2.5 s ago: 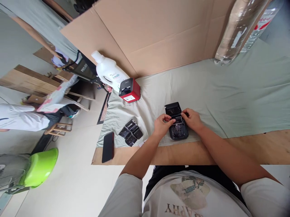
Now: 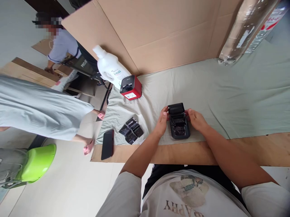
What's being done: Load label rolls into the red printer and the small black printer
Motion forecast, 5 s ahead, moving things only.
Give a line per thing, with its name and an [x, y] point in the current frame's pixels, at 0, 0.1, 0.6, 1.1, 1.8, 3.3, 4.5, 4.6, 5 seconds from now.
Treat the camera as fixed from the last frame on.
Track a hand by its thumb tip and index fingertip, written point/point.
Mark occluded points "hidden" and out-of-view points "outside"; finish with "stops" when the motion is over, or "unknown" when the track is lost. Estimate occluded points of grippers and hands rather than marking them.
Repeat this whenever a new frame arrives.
small black printer: [179, 124] [179, 125] [177, 123] [178, 121] [227, 74] stops
red printer: [131, 87] [131, 87] [131, 87] [131, 87] [131, 87] [178, 112] [176, 112] [177, 112] [180, 112]
left hand: [164, 110]/[169, 107] [164, 112]/[172, 115] [174, 121]/[169, 112] [170, 122]/[168, 114] [179, 146]/[181, 132] [170, 120]/[168, 111] [168, 119]/[162, 104] [168, 118]/[163, 105] [176, 109]/[178, 106]
right hand: [188, 108]/[183, 112] [190, 106]/[184, 113] [179, 120]/[181, 114] [180, 115]/[182, 110] [231, 62]/[231, 63] [185, 130]/[191, 113] [179, 127]/[181, 123] [179, 128]/[182, 122] [190, 130]/[191, 114]

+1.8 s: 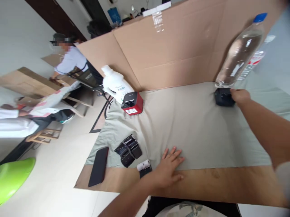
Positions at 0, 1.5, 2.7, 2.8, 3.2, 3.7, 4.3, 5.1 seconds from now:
red printer: [132, 103] [182, 135] [180, 136] [181, 137] [187, 140] [184, 140] stops
black label roll: [133, 146] [133, 146] [133, 146] [133, 146] [133, 146] [133, 146] [133, 146] [152, 179]
black label roll: hidden hidden [179, 131] [179, 131] [180, 129] [177, 128] [135, 134] [140, 146]
left hand: [181, 173]/[183, 155] [173, 142]/[170, 131] [171, 141]/[164, 124] [170, 140]/[165, 125] [178, 129]/[180, 126] [177, 134]/[177, 126] [137, 138]/[137, 131] [155, 181]/[162, 163]
right hand: [227, 87]/[227, 88] [188, 155]/[194, 135] [182, 151]/[184, 146] [182, 152]/[185, 146] [194, 156]/[195, 138] [193, 150]/[194, 136] [191, 149]/[191, 136] [184, 150]/[191, 137]

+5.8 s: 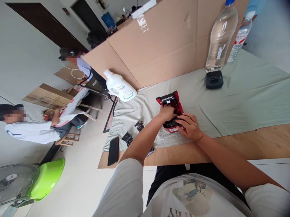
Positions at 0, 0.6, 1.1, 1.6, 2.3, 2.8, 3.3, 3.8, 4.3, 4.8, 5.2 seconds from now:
small black printer: [214, 80] [214, 80] [214, 80] [214, 80] [214, 80] [214, 80] [214, 80] [209, 80] [170, 113] [177, 114] [177, 114]
red printer: [171, 114] [173, 115] [173, 115] [174, 116] [139, 98] [137, 98] stops
left hand: [177, 115]/[175, 113] [164, 117]/[166, 109] [169, 124]/[167, 117] [168, 122]/[167, 116] [132, 97]/[133, 97] unknown
right hand: [177, 126]/[175, 122] [177, 127]/[176, 123] [174, 128]/[178, 115] [188, 115]/[183, 112] [178, 123]/[175, 118] [177, 124]/[174, 122] [184, 115]/[182, 114] [202, 86]/[215, 76] [171, 118]/[176, 107] [176, 116]/[182, 104] [178, 115]/[183, 103]

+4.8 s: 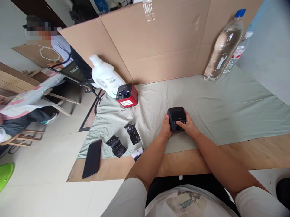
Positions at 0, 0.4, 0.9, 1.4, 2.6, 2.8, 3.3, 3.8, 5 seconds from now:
small black printer: [177, 119] [177, 119] [182, 124] [178, 130] stops
black label roll: hidden hidden hidden [179, 134] [173, 133] [136, 151] [121, 166] [126, 158] [126, 158]
left hand: [167, 113]/[173, 112] [168, 113]/[173, 112] [172, 117]/[175, 116] [173, 124]/[170, 121] [172, 131]/[170, 125] [140, 145]/[140, 137] [129, 153]/[129, 148] [140, 156]/[141, 152] [115, 139]/[113, 132]
right hand: [176, 121]/[181, 108] [177, 120]/[182, 107] [189, 113]/[185, 112] [180, 115]/[181, 118] [181, 117]/[180, 115] stops

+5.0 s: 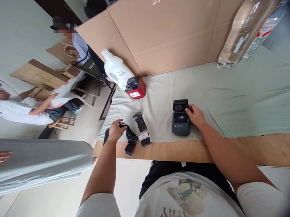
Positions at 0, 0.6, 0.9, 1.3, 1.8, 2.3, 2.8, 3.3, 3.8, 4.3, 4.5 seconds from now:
small black printer: [181, 120] [181, 118] [181, 119] [181, 119] [181, 122] [178, 120] [178, 120] [201, 89] [215, 81] [229, 74] [229, 74]
black label roll: [126, 129] [184, 121] [183, 120] [182, 120] [181, 128] [178, 130] [178, 130] hidden hidden hidden hidden
left hand: [125, 125]/[123, 119] [184, 120]/[183, 112] [182, 118]/[184, 112] [182, 117]/[182, 114] [171, 114]/[171, 113] [175, 118]/[170, 111] [175, 118]/[168, 110] [180, 122]/[179, 115] [184, 127]/[186, 121] stops
right hand: [186, 108]/[185, 106] [185, 107]/[185, 106] [186, 107]/[184, 106] [186, 106]/[184, 105] [184, 107]/[188, 110] [179, 114]/[182, 111] [177, 119]/[179, 112] [202, 85]/[202, 85] unknown

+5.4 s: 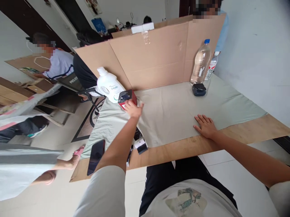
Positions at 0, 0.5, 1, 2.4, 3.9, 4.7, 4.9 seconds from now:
red printer: [127, 99] [129, 100] [131, 101] [168, 117] stops
black label roll: hidden hidden hidden hidden [168, 116] [146, 120] [118, 138]
left hand: [144, 105]/[135, 101] [131, 100]/[118, 99] [126, 100]/[124, 99] [154, 115]/[153, 112] [170, 112]/[170, 110] [146, 117]/[147, 111] [124, 131]/[121, 128]
right hand: [195, 125]/[195, 117] [176, 117]/[177, 112] [133, 105]/[136, 97] [179, 111]/[179, 112] [179, 120]/[176, 120] stops

